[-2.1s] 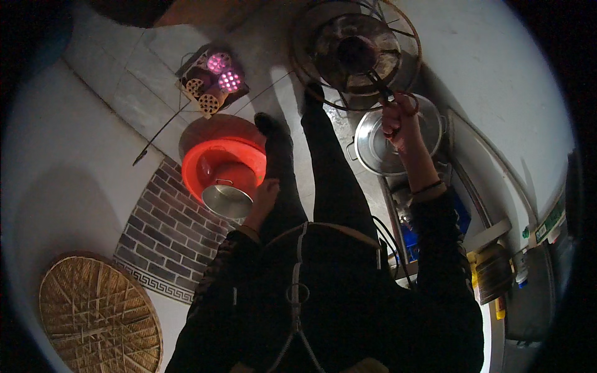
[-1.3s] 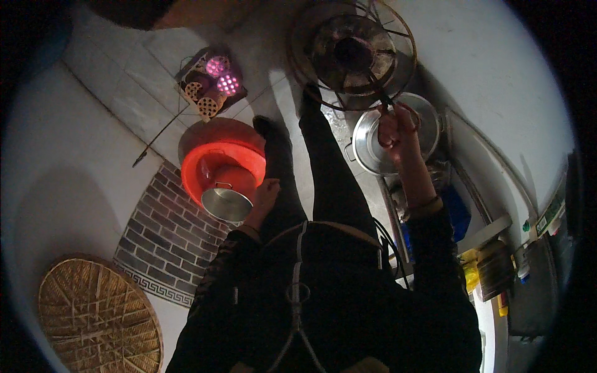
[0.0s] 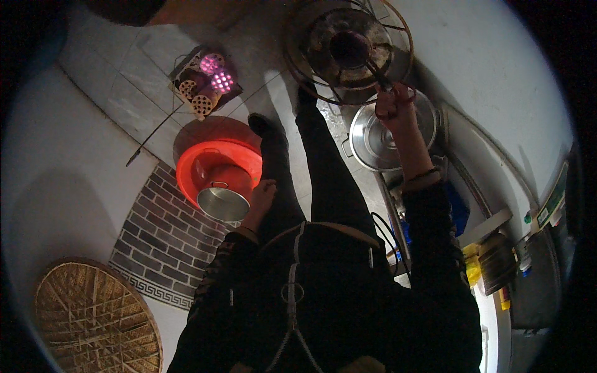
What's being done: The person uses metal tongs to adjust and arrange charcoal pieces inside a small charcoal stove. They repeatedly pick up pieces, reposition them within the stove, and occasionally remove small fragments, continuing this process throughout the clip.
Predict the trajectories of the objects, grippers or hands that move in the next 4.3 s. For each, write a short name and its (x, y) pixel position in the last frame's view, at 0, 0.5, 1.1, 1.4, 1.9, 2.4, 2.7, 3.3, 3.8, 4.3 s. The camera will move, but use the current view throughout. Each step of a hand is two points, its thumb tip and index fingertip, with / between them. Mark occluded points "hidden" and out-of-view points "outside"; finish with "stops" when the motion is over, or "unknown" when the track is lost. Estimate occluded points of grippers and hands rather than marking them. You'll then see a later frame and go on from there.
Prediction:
metal tongs with red loop handles: (381, 77) (380, 79) (299, 145) (232, 136) (372, 135) (383, 89) (380, 86) (366, 82) (369, 75) (348, 66)
left hand: (274, 185)/(274, 181) (273, 186)/(273, 181) (272, 184)/(271, 178) (261, 191)/(262, 187) (267, 184)/(266, 180) (270, 185)/(268, 180) (271, 183)/(270, 179) stops
right hand: (396, 82)/(385, 86) (392, 82)/(376, 86) (322, 189)/(317, 166) (256, 147)/(253, 157) (400, 180)/(381, 172) (398, 96)/(384, 102) (392, 94)/(378, 99) (372, 89)/(370, 103) (374, 76)/(374, 90) (354, 59)/(355, 79)

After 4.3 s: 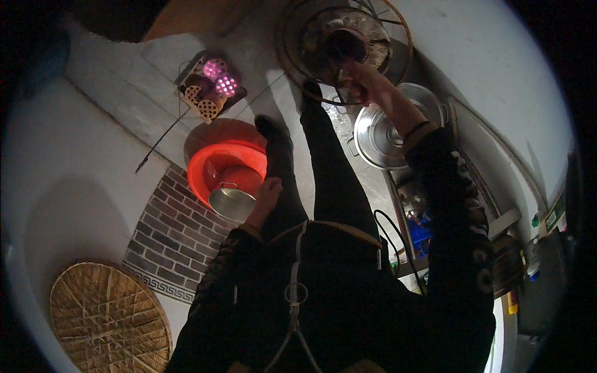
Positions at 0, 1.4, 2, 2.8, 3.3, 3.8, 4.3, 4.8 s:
metal tongs with red loop handles: (341, 67) (361, 73) (357, 73) (369, 72) (361, 78) (388, 115) (209, 130) (207, 151)
left hand: (279, 185)/(279, 180) (278, 184)/(279, 180) (276, 182)/(277, 180) (276, 179)/(277, 176) (276, 176)/(276, 173) (276, 177)/(277, 174) (262, 195)/(263, 189) (261, 198)/(261, 193)
right hand: (347, 59)/(349, 80) (369, 66)/(351, 75) (371, 73)/(361, 78) (383, 63)/(363, 70) (373, 78)/(362, 88) (421, 156)/(404, 150) (239, 146)/(242, 152) (218, 164)/(226, 163)

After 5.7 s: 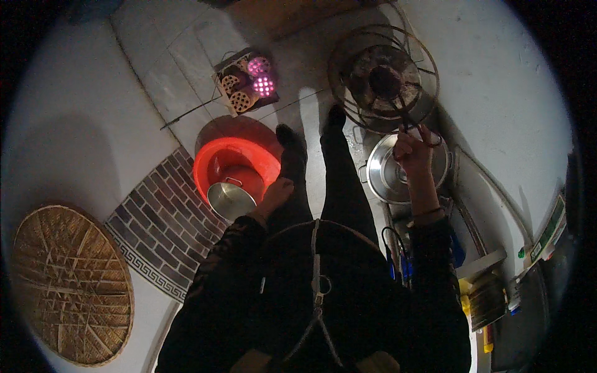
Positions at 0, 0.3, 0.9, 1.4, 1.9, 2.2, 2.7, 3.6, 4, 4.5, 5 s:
metal tongs with red loop handles: (405, 117) (402, 108) (402, 104) (399, 107) (396, 108) (400, 105) (402, 108) (400, 106) (400, 97) (401, 109) (401, 107)
right hand: (422, 126)/(401, 125) (416, 112)/(399, 108) (415, 105)/(405, 99) (408, 110)/(395, 104) (407, 110)/(393, 112) (413, 108)/(398, 105) (414, 111)/(398, 106) (415, 109)/(415, 117) (411, 96)/(407, 94) (417, 115)/(397, 111) (414, 114)/(397, 104)

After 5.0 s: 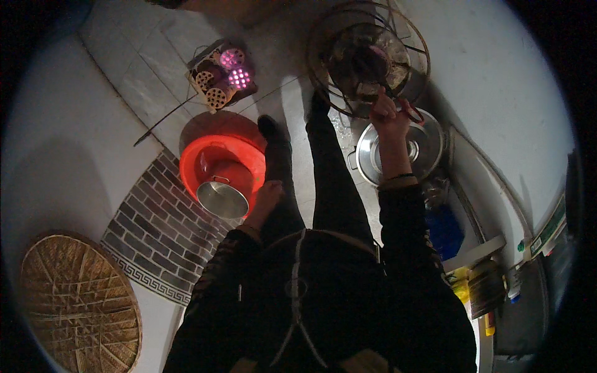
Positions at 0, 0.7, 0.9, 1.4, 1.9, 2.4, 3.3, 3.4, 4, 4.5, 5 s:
metal tongs with red loop handles: (389, 92) (382, 78) (385, 83) (385, 85) (382, 90) (385, 100) (397, 81) (396, 80) (392, 60) (400, 99) (359, 140)
right hand: (404, 100)/(383, 90) (396, 82)/(389, 81) (398, 85)/(392, 87) (401, 88)/(390, 84) (395, 93)/(388, 92) (395, 106)/(378, 100) (414, 77)/(397, 87) (413, 80)/(397, 90) (401, 59)/(390, 60) (426, 114)/(402, 113) (396, 194)/(369, 191)

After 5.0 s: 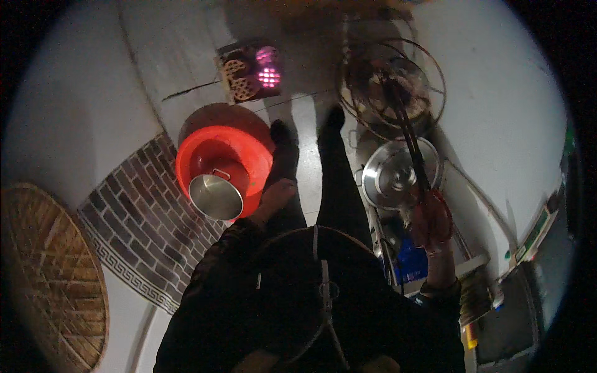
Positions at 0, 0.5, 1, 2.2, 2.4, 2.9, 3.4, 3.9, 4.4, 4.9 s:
metal tongs with red loop handles: (411, 145) (263, 91) (281, 111) (422, 115) (409, 112) (414, 107) (425, 119) (407, 113) (416, 133) (378, 176)
left hand: (291, 188)/(291, 184) (279, 198)/(280, 195) (278, 194)/(279, 190) (301, 180)/(300, 179) (304, 180)/(303, 179) (304, 179)/(300, 180) (303, 182)/(301, 181) (302, 182)/(299, 182) (296, 185)/(292, 180) (278, 197)/(276, 189)
right hand: (435, 190)/(413, 186) (269, 98)/(268, 108) (312, 130)/(302, 141) (432, 115)/(418, 120) (416, 109)/(404, 116) (419, 103)/(417, 115) (437, 128)/(426, 125) (416, 114)/(404, 110) (424, 148)/(415, 153) (370, 203)/(367, 198)

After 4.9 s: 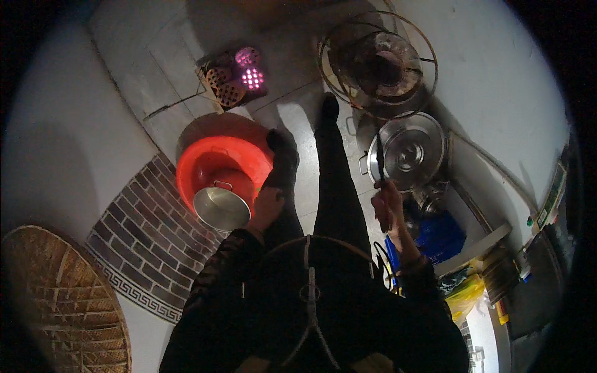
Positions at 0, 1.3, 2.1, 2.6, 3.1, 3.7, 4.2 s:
metal tongs with red loop handles: (381, 159) (346, 119) (340, 127) (368, 126) (354, 135) (349, 126) (347, 131)
left hand: (281, 198)/(278, 191) (295, 197)/(293, 197) stops
right hand: (377, 190)/(374, 184) (348, 147)/(356, 151) (336, 153)/(353, 152) (375, 158)/(381, 146) (351, 164)/(366, 159) (345, 151)/(361, 145) (343, 159)/(358, 156)

